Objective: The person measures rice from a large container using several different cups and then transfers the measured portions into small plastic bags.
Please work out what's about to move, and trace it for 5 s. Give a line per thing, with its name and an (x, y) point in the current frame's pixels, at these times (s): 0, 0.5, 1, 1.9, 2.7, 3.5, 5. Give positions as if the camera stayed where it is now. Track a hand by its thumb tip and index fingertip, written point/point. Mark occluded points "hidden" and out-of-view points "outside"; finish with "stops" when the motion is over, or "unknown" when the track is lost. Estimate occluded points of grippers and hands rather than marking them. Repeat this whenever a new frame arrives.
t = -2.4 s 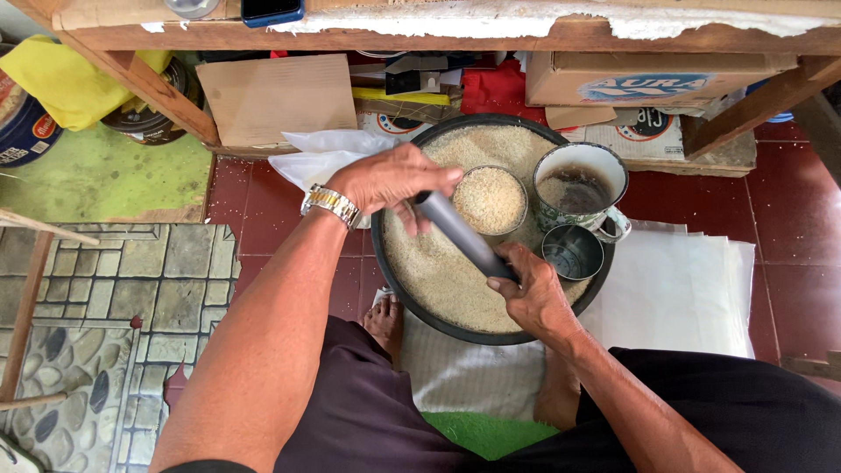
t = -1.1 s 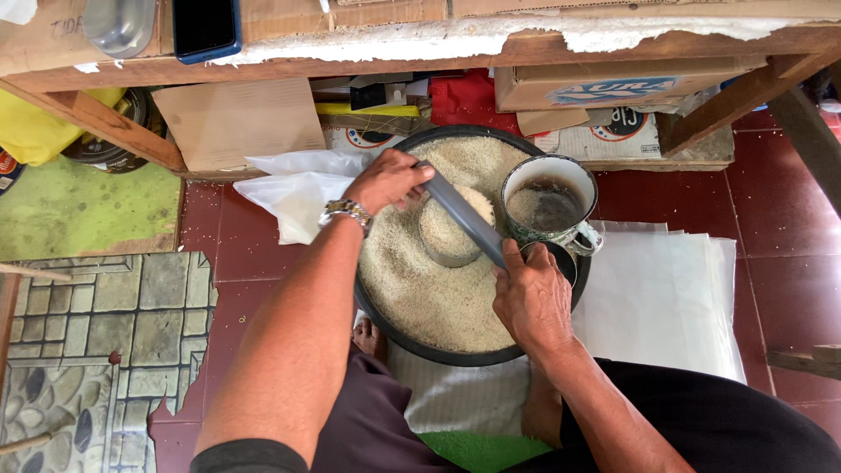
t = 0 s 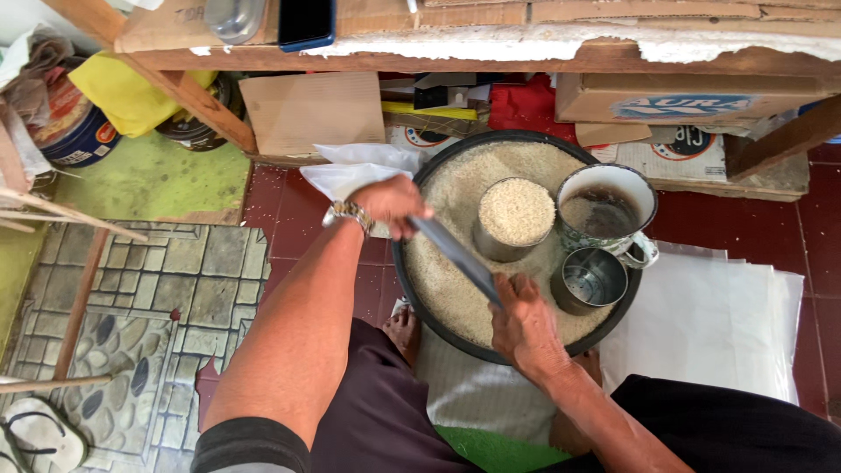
gray plastic pipe: (459, 258) (464, 303) (479, 311) stops
translucent plastic bag: hidden hidden hidden hidden hidden outside (301, 237)
left hand: (428, 216)/(420, 221) (417, 223)/(405, 228) (418, 210)/(406, 217) (393, 191)/(386, 204) (396, 192)/(387, 209) (642, 266)/(663, 197) (314, 172)/(321, 147)
right hand: (492, 309)/(495, 278) (506, 341)/(505, 318) (659, 262)/(640, 256) (670, 347)/(698, 341) (655, 364)/(656, 361) outside (453, 172)/(439, 157)

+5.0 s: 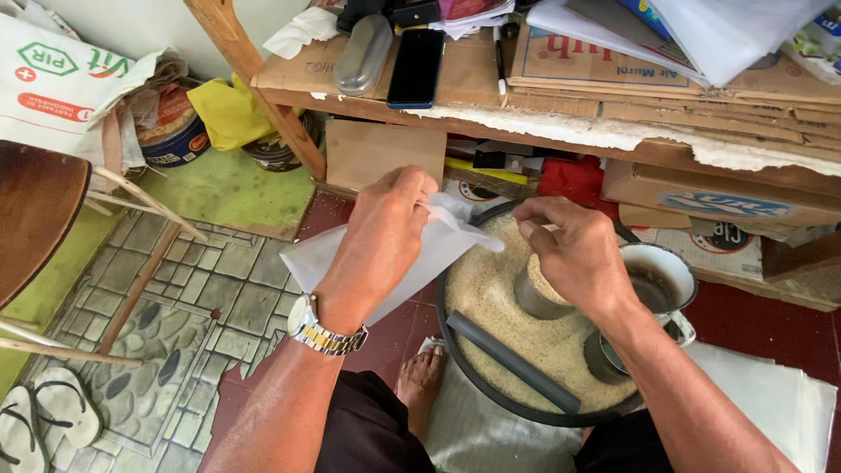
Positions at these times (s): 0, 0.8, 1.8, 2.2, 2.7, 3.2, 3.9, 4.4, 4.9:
translucent plastic bag: (397, 259) (408, 263) (407, 274) (409, 279) (434, 296) (444, 290) (476, 232) (479, 248) (568, 206)
left hand: (418, 208)/(429, 190) (473, 235)/(479, 222) (471, 240)/(473, 229) (469, 247)/(472, 241) (457, 293)/(492, 262) (459, 296)/(446, 291) (398, 251)/(401, 214) (412, 272)/(417, 194) (480, 180)/(487, 151)
right hand: (527, 228)/(517, 213) (525, 254)/(509, 242) (532, 256)/(518, 250) (520, 263)/(509, 252) (521, 250)/(521, 261) (519, 253)/(515, 259) (571, 239)/(565, 236) (555, 253)/(549, 260) (671, 228)/(653, 190)

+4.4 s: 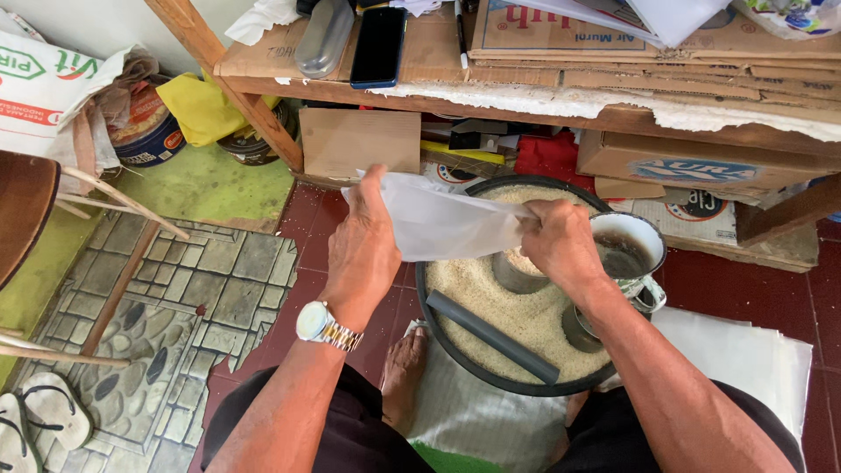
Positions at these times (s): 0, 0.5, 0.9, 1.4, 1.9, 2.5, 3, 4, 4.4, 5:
large metal measuring cup: (520, 264) (520, 264) (520, 264) (520, 264) (520, 264) (520, 264) (520, 264) (497, 266) (501, 257) (638, 286)
translucent plastic bag: (447, 222) (531, 174) (542, 209) (556, 193) (551, 182) (565, 198) (563, 202) (518, 213) (520, 202) (569, 211)
left hand: (380, 248)/(378, 169) (445, 155)/(450, 124) (483, 182)/(481, 195) (489, 195)/(490, 189) (496, 190)/(502, 183) (507, 210)/(511, 223) (505, 201)/(509, 214) (464, 235)/(464, 237) (471, 226)/(472, 233) (608, 271)/(614, 239)
right hand: (525, 225)/(520, 232) (630, 189)/(612, 153) (614, 236)/(615, 215) (625, 214)/(638, 194) (595, 208)/(599, 211) (585, 249)/(574, 253) (574, 245)/(562, 247) (497, 301)/(537, 260) (482, 278)/(540, 242) (638, 330)/(665, 233)

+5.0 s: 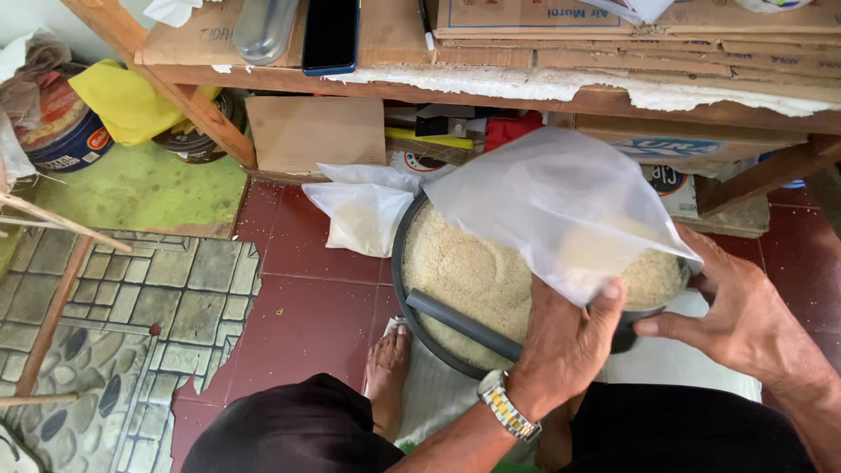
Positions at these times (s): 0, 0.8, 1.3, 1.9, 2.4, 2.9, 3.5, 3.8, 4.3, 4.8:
large metal measuring cup: (628, 279) (600, 307) (616, 312) (597, 272) (569, 238) (573, 238) (574, 230) (581, 227) (582, 208) (603, 211)
translucent plastic bag: (559, 208) (532, 252) (523, 253) (506, 234) (488, 219) (491, 221) (499, 219) (510, 218) (508, 215) (521, 218)
left hand: (616, 281)/(611, 237) (654, 341)/(546, 269) (637, 310)/(580, 365) (583, 265)/(556, 244) (544, 214)/(542, 216) (558, 234)/(551, 227) (561, 228)/(545, 217) (586, 239)/(547, 209) (532, 237)/(541, 225) (577, 263)/(579, 267)
right hand: (632, 326)/(651, 222) (626, 341)/(617, 253) (626, 305)/(614, 241) (595, 233)/(575, 205) (551, 201)/(555, 180) (550, 208)/(563, 176) (584, 220)/(631, 211) (540, 221)/(614, 219) (568, 196)/(610, 201) (576, 192)/(627, 200)

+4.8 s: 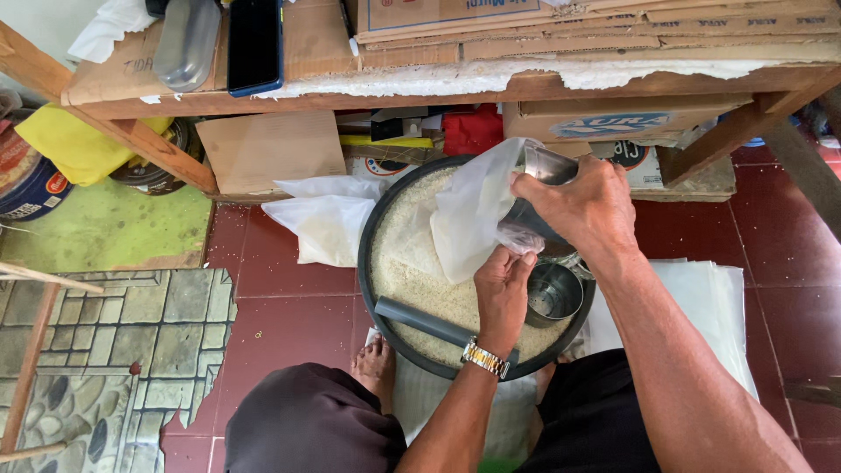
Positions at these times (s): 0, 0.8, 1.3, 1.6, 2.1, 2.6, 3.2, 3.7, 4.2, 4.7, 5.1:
large metal measuring cup: (548, 197) (517, 209) (475, 193) (480, 189) (484, 174) (481, 155) (487, 146) (492, 138) (486, 127) (491, 122) (483, 119)
translucent plastic bag: (470, 213) (465, 249) (436, 231) (439, 230) (444, 228) stops
left hand: (531, 251)/(534, 256) (493, 165)/(492, 166) (406, 163)/(410, 155) (413, 197)/(432, 174) (411, 196)/(435, 163) (412, 192)/(435, 161) (415, 193)/(438, 161) (403, 200)/(437, 165) stops
right hand: (511, 183)/(569, 183) (485, 202)/(534, 191) (441, 196)/(499, 179) (447, 198)/(508, 175) (452, 190)/(511, 156) (446, 193)/(508, 143) (456, 190)/(517, 121) (460, 182)/(517, 117) (450, 183)/(511, 110) (460, 179)/(521, 106) (452, 181)/(511, 96)

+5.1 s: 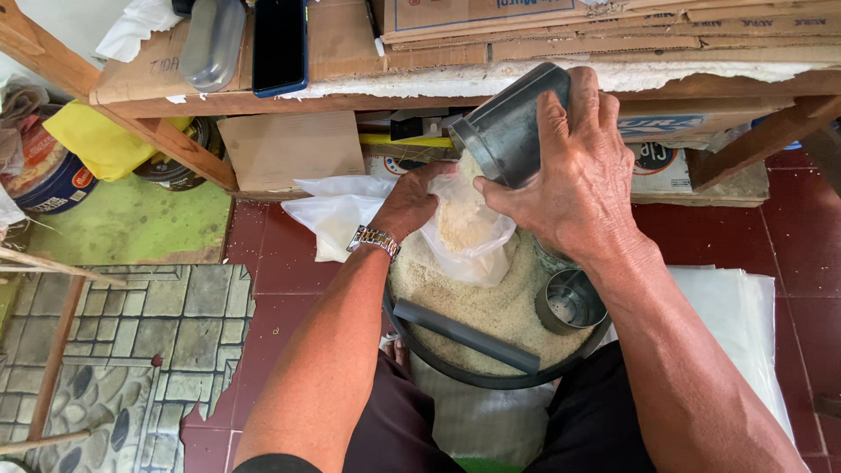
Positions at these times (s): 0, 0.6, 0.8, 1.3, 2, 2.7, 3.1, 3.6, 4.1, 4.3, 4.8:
large metal measuring cup: (515, 127) (513, 123) (518, 120) (518, 116) (519, 115) (522, 116) (518, 126) (523, 229) (497, 303) (500, 303) (508, 301)
translucent plastic bag: (468, 230) (469, 229) (469, 228) (470, 229) (469, 228) (468, 227) (466, 228) (450, 229) (471, 224) stops
right hand: (481, 191)/(546, 105) (484, 192)/(543, 97) (486, 186)/(547, 95) (488, 187)/(550, 89) (493, 185)/(547, 94) (487, 176)/(549, 94) (465, 179)/(534, 115) (494, 277)/(532, 203) (515, 302)/(502, 318) (508, 313)/(532, 337) (493, 206)/(501, 186)

